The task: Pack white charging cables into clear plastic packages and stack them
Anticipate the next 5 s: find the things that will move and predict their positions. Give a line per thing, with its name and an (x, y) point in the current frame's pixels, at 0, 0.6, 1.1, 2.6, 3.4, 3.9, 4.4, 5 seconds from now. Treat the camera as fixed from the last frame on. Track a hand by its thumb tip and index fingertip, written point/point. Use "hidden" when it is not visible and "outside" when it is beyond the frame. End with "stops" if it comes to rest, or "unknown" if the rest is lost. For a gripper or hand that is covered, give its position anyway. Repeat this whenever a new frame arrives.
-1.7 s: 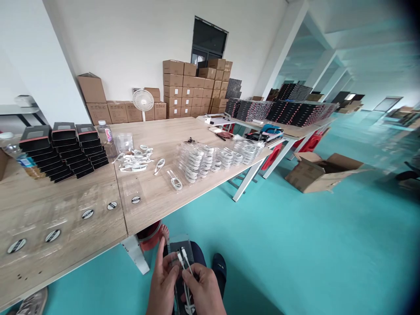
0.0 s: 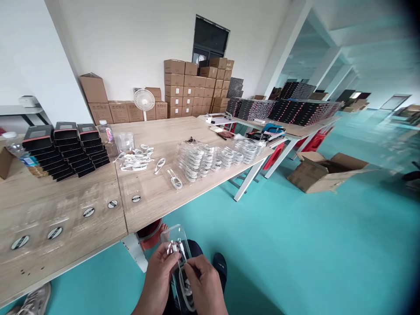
clear plastic package tray: (180, 265) (181, 269) (178, 273) (178, 282) (185, 287) (186, 294) outside outside
coiled white charging cable: (186, 280) (188, 287) (185, 291) (181, 299) (186, 304) (187, 312) outside outside
left hand: (182, 249)/(178, 249) (183, 252)/(183, 249) (183, 247)/(178, 254) (185, 255)/(182, 265) (189, 272)/(185, 270) (187, 284)/(184, 280) outside outside
right hand: (186, 261)/(184, 270) (187, 269)/(191, 274) (188, 281)/(187, 277) (185, 283)/(180, 275) (193, 271)/(189, 255) (189, 275)/(184, 272) (197, 302)/(200, 314) (201, 309)/(207, 314)

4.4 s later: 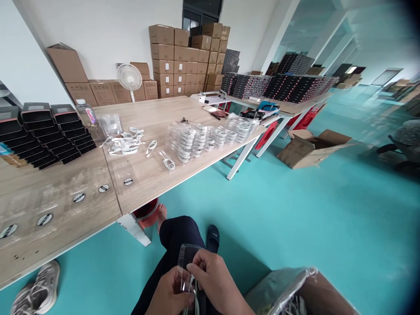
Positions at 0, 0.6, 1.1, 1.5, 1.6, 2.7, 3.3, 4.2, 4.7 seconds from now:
clear plastic package tray: (189, 280) (193, 277) (192, 280) (199, 282) (196, 280) (190, 272) (182, 265) (182, 267) (184, 285)
coiled white charging cable: (192, 296) (197, 291) (196, 294) (197, 303) (197, 305) (188, 289) (186, 283) (182, 284) (185, 300)
left hand: (196, 294)/(190, 284) (191, 291)/(189, 278) (190, 298)/(192, 279) (190, 312)/(201, 284) (191, 311)/(199, 284) (190, 277)/(194, 253) (184, 263)/(182, 244) (187, 255)/(185, 248) (186, 276)/(184, 267)
right hand: (193, 265)/(195, 274) (196, 270)/(202, 273) (199, 279)/(203, 277) (193, 306)/outside (195, 295)/(198, 310) (197, 254)/(191, 251) (187, 250)/(180, 238) (189, 248)/(183, 235) (194, 265)/(191, 259)

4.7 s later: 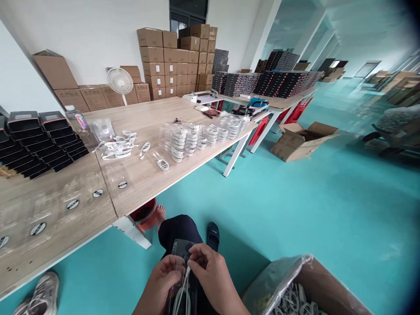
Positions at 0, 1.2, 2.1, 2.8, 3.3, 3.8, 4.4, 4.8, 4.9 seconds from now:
clear plastic package tray: (182, 280) (186, 280) (188, 284) (180, 272) (180, 271) (176, 272) (179, 284) (181, 287) (183, 287)
coiled white charging cable: (183, 295) (185, 295) (187, 296) (181, 286) (179, 284) (177, 288) (179, 300) (182, 303) (183, 303)
left hand: (184, 271)/(182, 263) (190, 284)/(188, 278) (193, 282)/(189, 282) (181, 255)/(181, 255) (180, 253)/(179, 245) (183, 253)/(181, 249) (184, 275)/(181, 272) (187, 295)/(185, 277) (189, 293)/(185, 277)
right hand: (191, 260)/(188, 255) (191, 267)/(189, 264) (188, 271)/(182, 257) (187, 248)/(184, 236) (180, 252)/(185, 229) (174, 269)/(178, 234) (183, 276)/(174, 263) (190, 273)/(188, 276) (191, 273)/(191, 276)

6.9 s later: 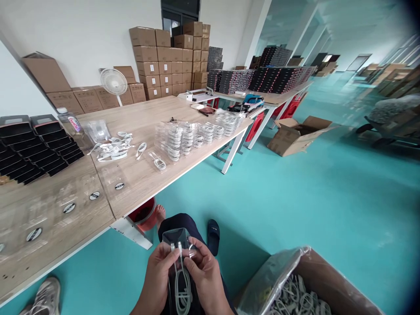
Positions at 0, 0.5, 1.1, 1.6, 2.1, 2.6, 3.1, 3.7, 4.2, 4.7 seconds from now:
clear plastic package tray: (180, 271) (180, 268) (180, 286) (190, 286) (185, 274) (179, 263) (182, 259) (181, 259) (183, 260) (179, 262)
coiled white charging cable: (182, 284) (182, 281) (180, 300) (188, 300) (182, 276) (179, 277) (183, 271) (183, 273) (183, 274) (177, 277)
left hand: (181, 246)/(171, 257) (179, 241)/(172, 252) (183, 276)/(184, 252) (198, 299)/(196, 259) unknown
right hand: (184, 254)/(188, 239) (184, 250)/(186, 236) (187, 273)/(180, 274) (197, 283)/(201, 291) (188, 262)/(199, 277) (187, 242)/(185, 243) (187, 240)/(186, 237) (192, 232)/(189, 224) (183, 237)/(187, 225) (181, 243)/(190, 218)

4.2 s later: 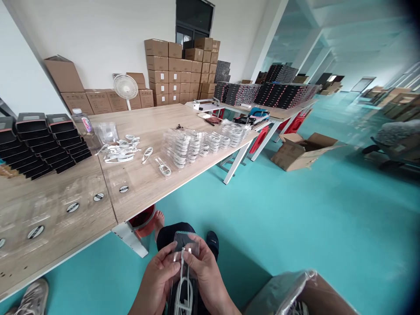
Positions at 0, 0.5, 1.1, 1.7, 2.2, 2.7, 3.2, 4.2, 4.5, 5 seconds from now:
clear plastic package tray: (184, 275) (179, 277) (182, 296) (183, 293) (180, 286) (177, 279) (177, 280) (170, 270) (169, 262) (167, 266)
coiled white charging cable: (184, 290) (177, 293) (180, 314) (180, 310) (178, 313) (174, 298) (175, 297) (168, 283) (170, 273) (171, 274)
left hand: (180, 259)/(177, 242) (177, 264)/(175, 246) (184, 306)/(181, 271) (185, 296)/(183, 281) unknown
right hand: (185, 250)/(189, 236) (183, 256)/(192, 229) (184, 287)/(184, 293) (190, 287)/(187, 283) (187, 298)/(184, 313) (183, 258)/(180, 255) (184, 260)/(182, 240) (185, 252)/(180, 238) (173, 284)/(173, 248) (176, 289)/(164, 257)

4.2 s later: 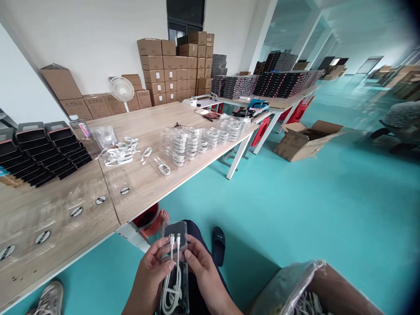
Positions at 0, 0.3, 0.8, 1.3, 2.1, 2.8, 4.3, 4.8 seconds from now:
clear plastic package tray: (173, 267) (171, 259) (170, 263) (170, 257) (173, 266) (177, 268) (186, 302) (184, 301)
coiled white charging cable: (172, 280) (173, 270) (174, 271) (172, 269) (175, 281) (180, 282) outside outside
left hand: (175, 258)/(171, 238) (169, 246)/(167, 232) (175, 250)/(160, 227) (167, 242)/(167, 233) (176, 242)/(169, 252) (178, 241)/(174, 236) (195, 314)/(192, 267) (188, 305)/(180, 267)
right hand: (187, 249)/(183, 235) (176, 280)/(176, 245) (179, 285)/(166, 255) unknown

